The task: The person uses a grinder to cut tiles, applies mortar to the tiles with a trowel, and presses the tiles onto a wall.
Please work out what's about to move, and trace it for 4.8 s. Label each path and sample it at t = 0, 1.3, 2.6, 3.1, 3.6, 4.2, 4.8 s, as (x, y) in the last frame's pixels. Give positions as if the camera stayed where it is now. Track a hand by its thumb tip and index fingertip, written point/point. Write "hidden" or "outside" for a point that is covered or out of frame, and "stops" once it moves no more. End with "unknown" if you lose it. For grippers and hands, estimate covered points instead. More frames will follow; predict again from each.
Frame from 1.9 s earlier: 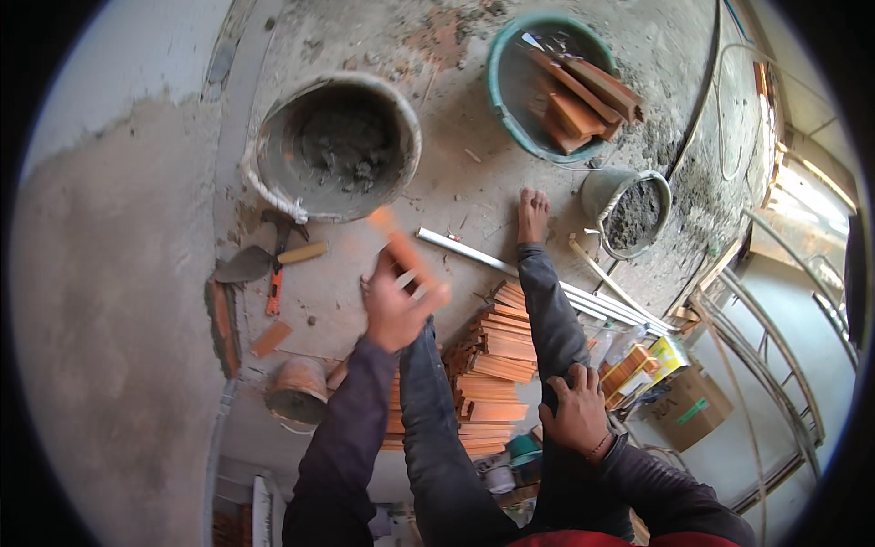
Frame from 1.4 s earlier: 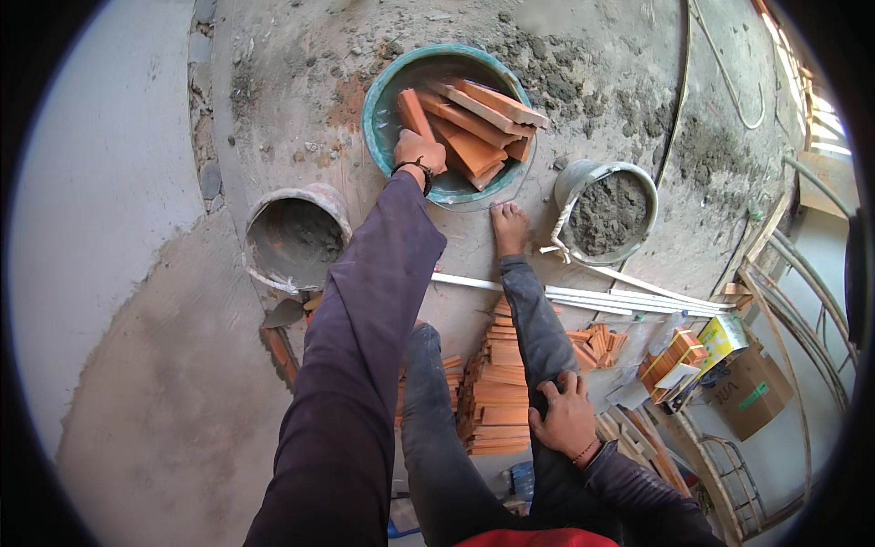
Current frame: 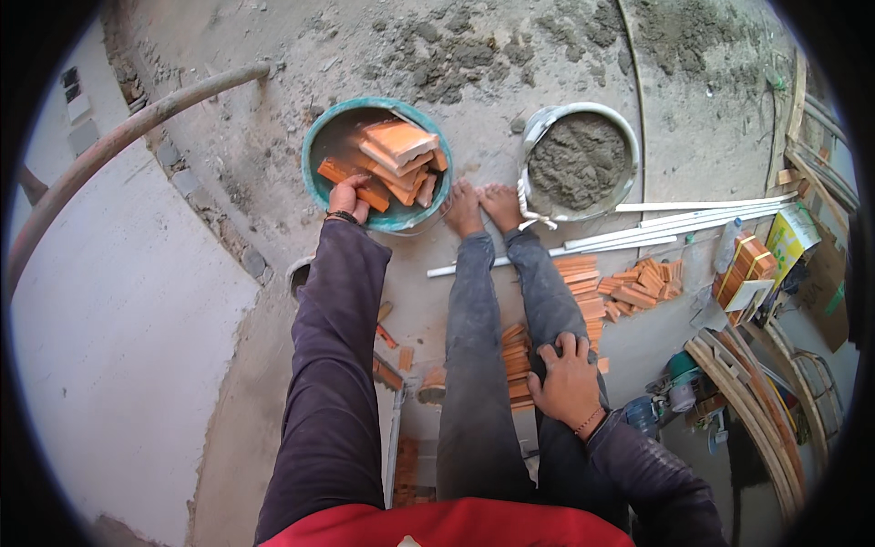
small glazed orange tile: (354, 185) (325, 214) hidden hidden hidden hidden hidden
left hand: (360, 179)/(359, 172) (383, 231)/(320, 204) unknown
right hand: (535, 378)/(545, 355) (712, 306)/(713, 283) unknown

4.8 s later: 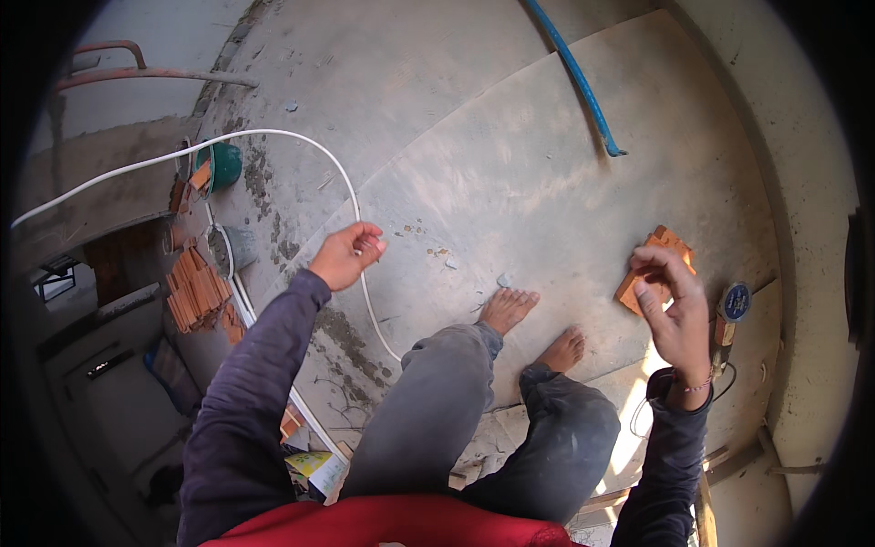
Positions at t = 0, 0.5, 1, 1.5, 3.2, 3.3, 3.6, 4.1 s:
large thin grey board: (547, 219) (547, 219) (518, 249) (548, 246) (515, 223) (511, 219) (509, 211) (484, 175)
left hand: (381, 244)/(376, 234) (248, 177)/(263, 162) (436, 161)/(422, 145) (437, 178)/(438, 178) (435, 179)/(434, 174) (432, 175)/(430, 170) (432, 176)/(431, 168) (413, 135)/(418, 124)
right hand: (642, 287)/(644, 257) (629, 319)/(632, 298) (477, 144)/(482, 141) (442, 87)/(443, 89) (470, 165)/(487, 170) (474, 161)/(491, 165) (476, 164)/(493, 168) (428, 148)/(428, 166)

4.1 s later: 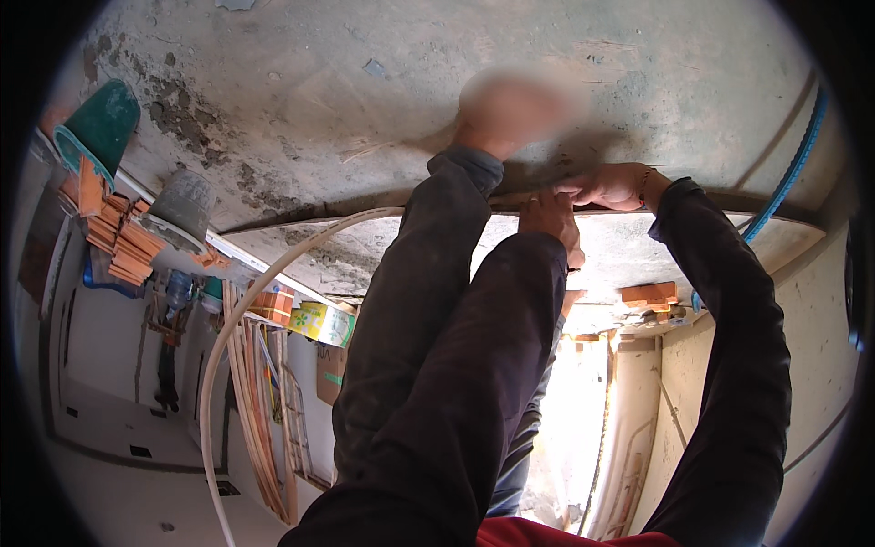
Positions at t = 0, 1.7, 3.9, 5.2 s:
red and black angle grinder: (665, 309) (665, 309) (667, 306) (649, 363)
large thin grey board: (602, 249) (649, 274) stops
left hand: (546, 158)/(553, 129) (564, 241)/(558, 202) (633, 279)/(636, 276) (613, 351)/(639, 327)

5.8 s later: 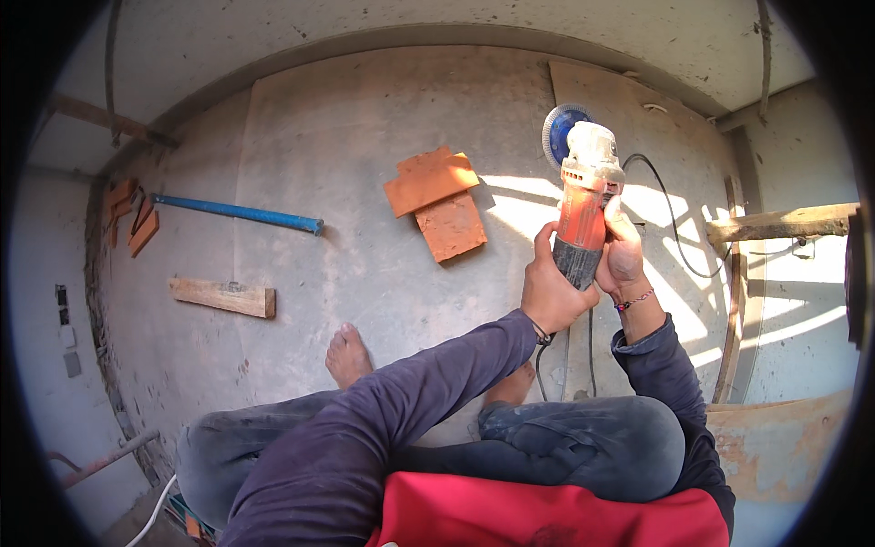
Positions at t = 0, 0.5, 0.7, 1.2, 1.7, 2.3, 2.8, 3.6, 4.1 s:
red and black angle grinder: (584, 208) (578, 213) (573, 205) (571, 183) (551, 197) (539, 194) (532, 186) (504, 196) (448, 192)
left hand: (593, 285)/(556, 226) (591, 289)/(553, 236) (585, 280)/(544, 234) (589, 259)/(541, 223) (419, 235)/(395, 205) (552, 272)/(517, 233) (563, 258)/(566, 228) (480, 286)/(461, 252) (418, 208)/(402, 170)
right hand: (614, 196)/(580, 192) (614, 201)/(567, 199) (568, 202)/(560, 199) (546, 192)/(554, 186) (539, 209)/(538, 204) (520, 207)/(528, 194) (539, 205)/(514, 198) (487, 221)/(485, 215) (441, 227)/(459, 222)

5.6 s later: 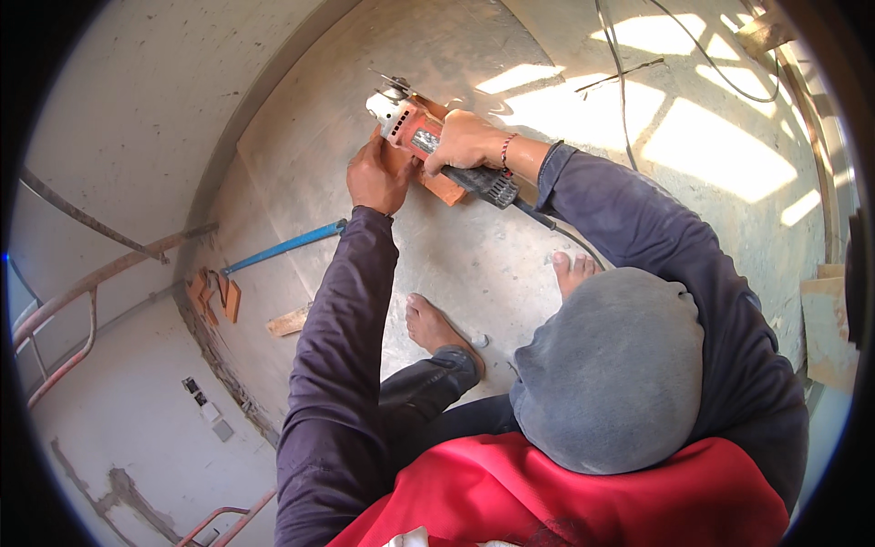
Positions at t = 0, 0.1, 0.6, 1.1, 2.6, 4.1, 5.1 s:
right hand: (435, 174)/(454, 154) (434, 173)/(455, 155) (435, 173)/(458, 154) (436, 175)/(457, 154) (436, 174)/(457, 155) (445, 174)/(466, 162) (445, 179)/(468, 165)

